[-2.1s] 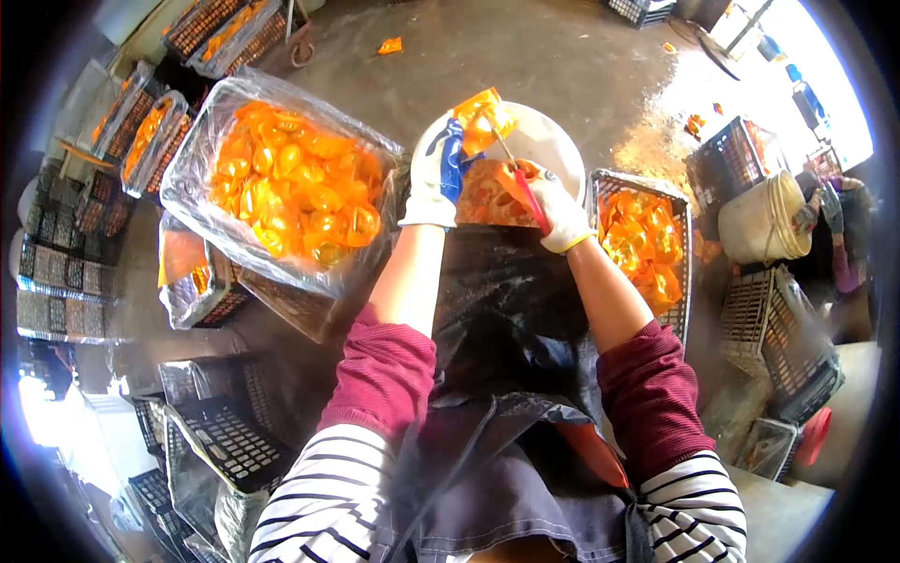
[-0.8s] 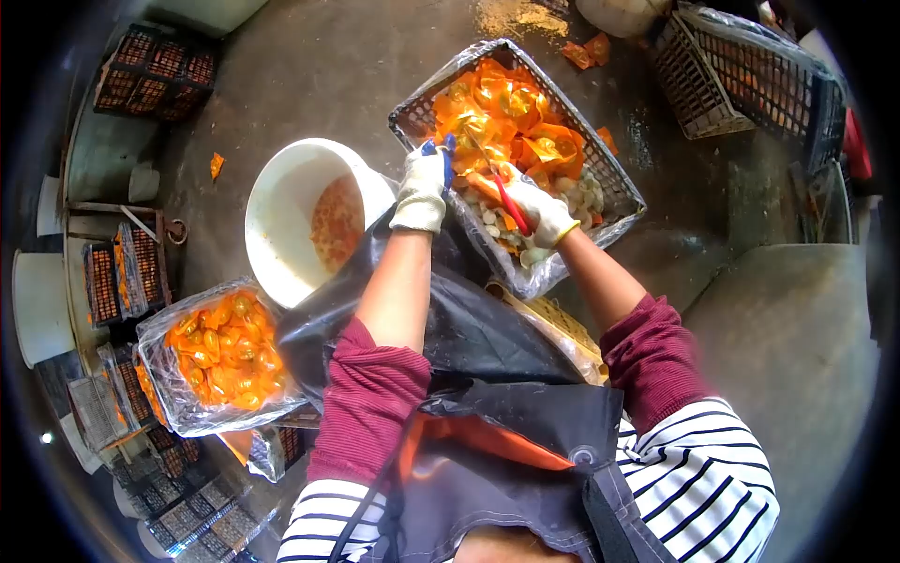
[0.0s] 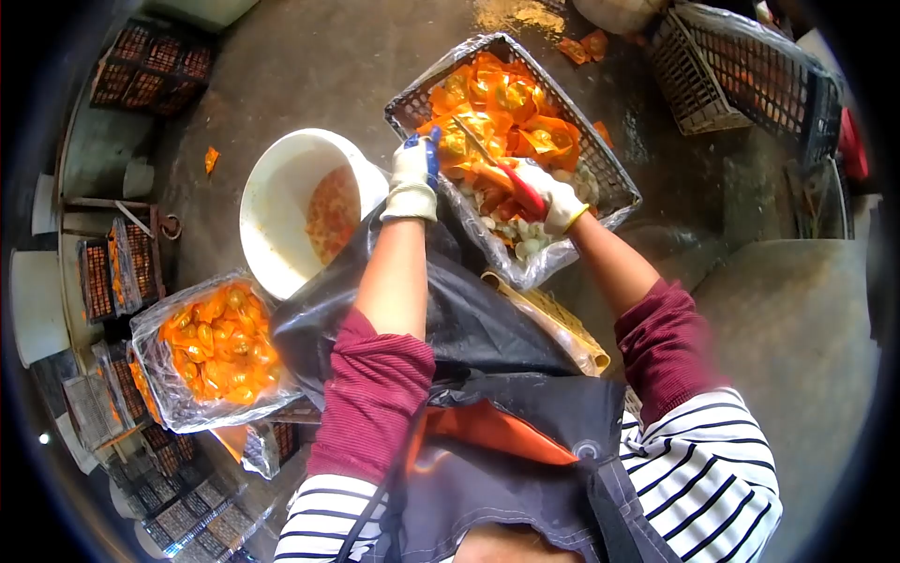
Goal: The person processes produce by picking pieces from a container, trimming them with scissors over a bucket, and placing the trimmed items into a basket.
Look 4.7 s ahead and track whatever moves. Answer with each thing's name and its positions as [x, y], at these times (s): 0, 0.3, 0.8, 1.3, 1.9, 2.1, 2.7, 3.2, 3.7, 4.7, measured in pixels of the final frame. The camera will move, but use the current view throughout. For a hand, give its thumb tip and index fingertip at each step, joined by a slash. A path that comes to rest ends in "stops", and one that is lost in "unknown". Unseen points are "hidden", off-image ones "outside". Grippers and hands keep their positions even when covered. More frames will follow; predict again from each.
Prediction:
red-handled scissors: [503, 170] [500, 166] [506, 166] [504, 180] [469, 122] [383, 128] [305, 209] [306, 204] [316, 208] [311, 195]
orange plastic food packet: [453, 141] [446, 136] [451, 133] [453, 128] [423, 78] [324, 86] [248, 200] [272, 223] [292, 215] [280, 214]
left hand: [433, 124]/[437, 129] [431, 122]/[442, 129] [433, 126]/[443, 128] [435, 128]/[443, 122] [367, 120]/[410, 118] [296, 109]/[331, 89] [243, 220]/[270, 208] [259, 220]/[270, 210] [280, 208]/[282, 202] [273, 215]/[284, 206]
right hand: [488, 168]/[480, 185] [480, 164]/[471, 187] [488, 166]/[474, 186] [482, 174]/[483, 176] [447, 129]/[456, 116] [367, 134]/[369, 114] [296, 210]/[298, 201] [304, 211]/[304, 194] [314, 214]/[317, 195] [309, 205]/[315, 184]

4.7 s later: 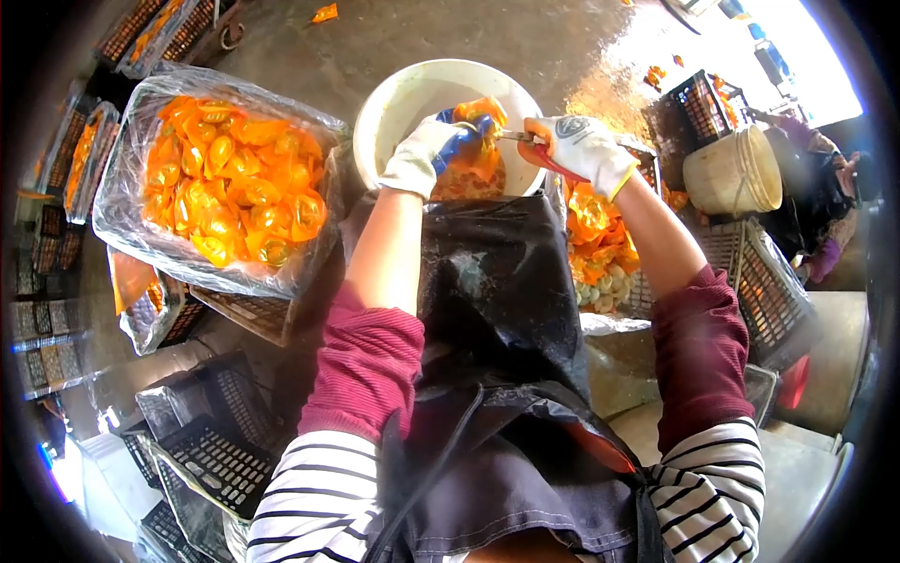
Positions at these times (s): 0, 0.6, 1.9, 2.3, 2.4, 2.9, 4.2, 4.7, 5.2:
red-handled scissors: [532, 142] [514, 146] [635, 277] [635, 219] [617, 203] [617, 207] [474, 135] [466, 149] [468, 146]
orange plastic food packet: [480, 124] [458, 116] hidden hidden hidden hidden hidden hidden hidden
orange plastic food packet: hidden hidden hidden hidden hidden [230, 180] [378, 99] [408, 91] [416, 93]
left hand: [489, 120]/[476, 120] [453, 95]/[455, 107] [218, 206]/[228, 186] [260, 206]/[233, 194] [277, 193]/[234, 187] [245, 171]/[212, 169] [347, 95]/[367, 95] [372, 83]/[379, 91] [383, 82]/[390, 85]
right hand: [527, 148]/[539, 139] [507, 149]/[511, 134] [627, 277]/[629, 277] [620, 231]/[618, 217] [606, 216]/[603, 199] [608, 211]/[606, 207] [460, 146]/[469, 124] [450, 150]/[442, 141] [453, 152]/[448, 141]

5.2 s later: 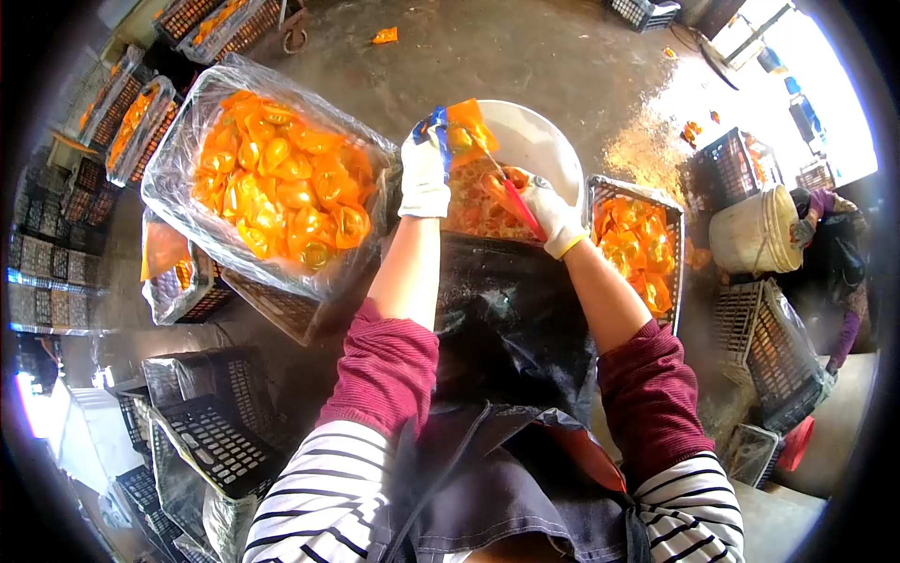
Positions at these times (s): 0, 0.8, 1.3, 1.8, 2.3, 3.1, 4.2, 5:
red-handled scissors: [509, 186] [509, 189] [510, 186] [506, 191] [533, 175] [558, 175] [500, 189] [514, 183]
orange plastic food packet: [468, 131] [475, 139] [480, 135] [478, 140] [508, 103] hidden hidden hidden
orange plastic food packet: hidden hidden hidden hidden hidden [331, 166] [450, 129] [484, 131]
left hand: [440, 116]/[445, 119] [450, 147]/[447, 145] [456, 119]/[467, 120] [462, 135]/[450, 131] [476, 145]/[476, 130] [337, 167]/[321, 166] [436, 115]/[447, 116] [477, 151]/[465, 137]
right hand: [496, 190]/[492, 179] [498, 189]/[495, 187] [498, 182]/[491, 175] [495, 190]/[494, 184] [536, 152]/[527, 144] [566, 143]/[547, 143] [483, 193]/[483, 182] [497, 182]/[496, 178]

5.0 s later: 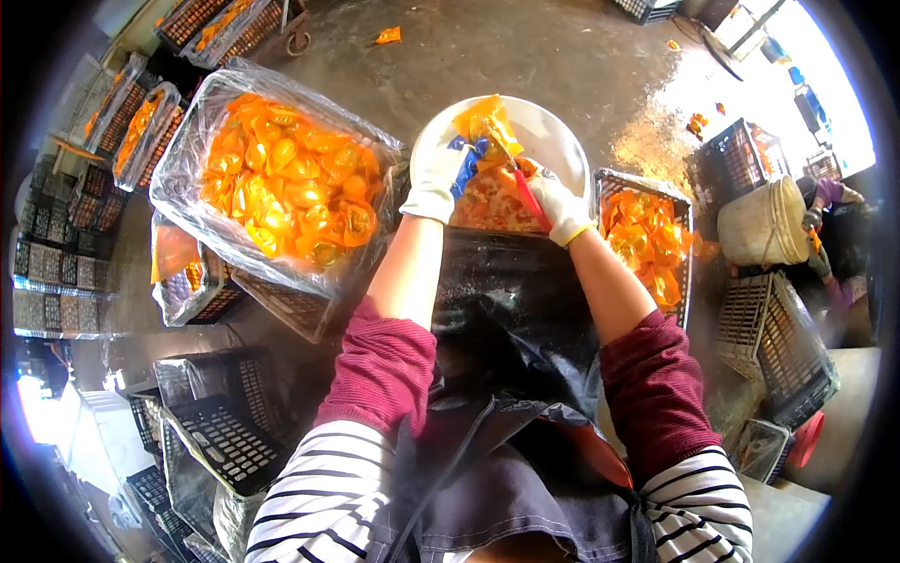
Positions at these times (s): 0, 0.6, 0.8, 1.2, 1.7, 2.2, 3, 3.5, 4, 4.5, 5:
red-handled scissors: [519, 177] [514, 179] [515, 181] [516, 182] [591, 169] [573, 174] [517, 180] [513, 181] [518, 172] [513, 180] [519, 185]
orange plastic food packet: [488, 127] [477, 129] [478, 128] [476, 129] [642, 134] hidden hidden hidden hidden hidden hidden
orange plastic food packet: [356, 222] [356, 222] [356, 222] [356, 222] [354, 215] [352, 208] [454, 127] [449, 122] [472, 120] [479, 128] [490, 141]
left hand: [482, 146]/[470, 133] [471, 126]/[466, 124] [469, 125]/[469, 124] [475, 137]/[458, 125] [394, 138]/[391, 124] [370, 214]/[360, 200] [446, 123]/[443, 123] [423, 113]/[437, 115] [469, 120]/[476, 114] [465, 144]/[468, 122] [465, 145]/[468, 125]
right hand: [502, 176]/[501, 173] [501, 182]/[500, 175] [500, 182]/[499, 174] [506, 180]/[503, 170] [612, 140]/[588, 137] [580, 140]/[564, 141] [506, 183]/[498, 169] [497, 182]/[493, 172] [510, 180]/[502, 170] stops

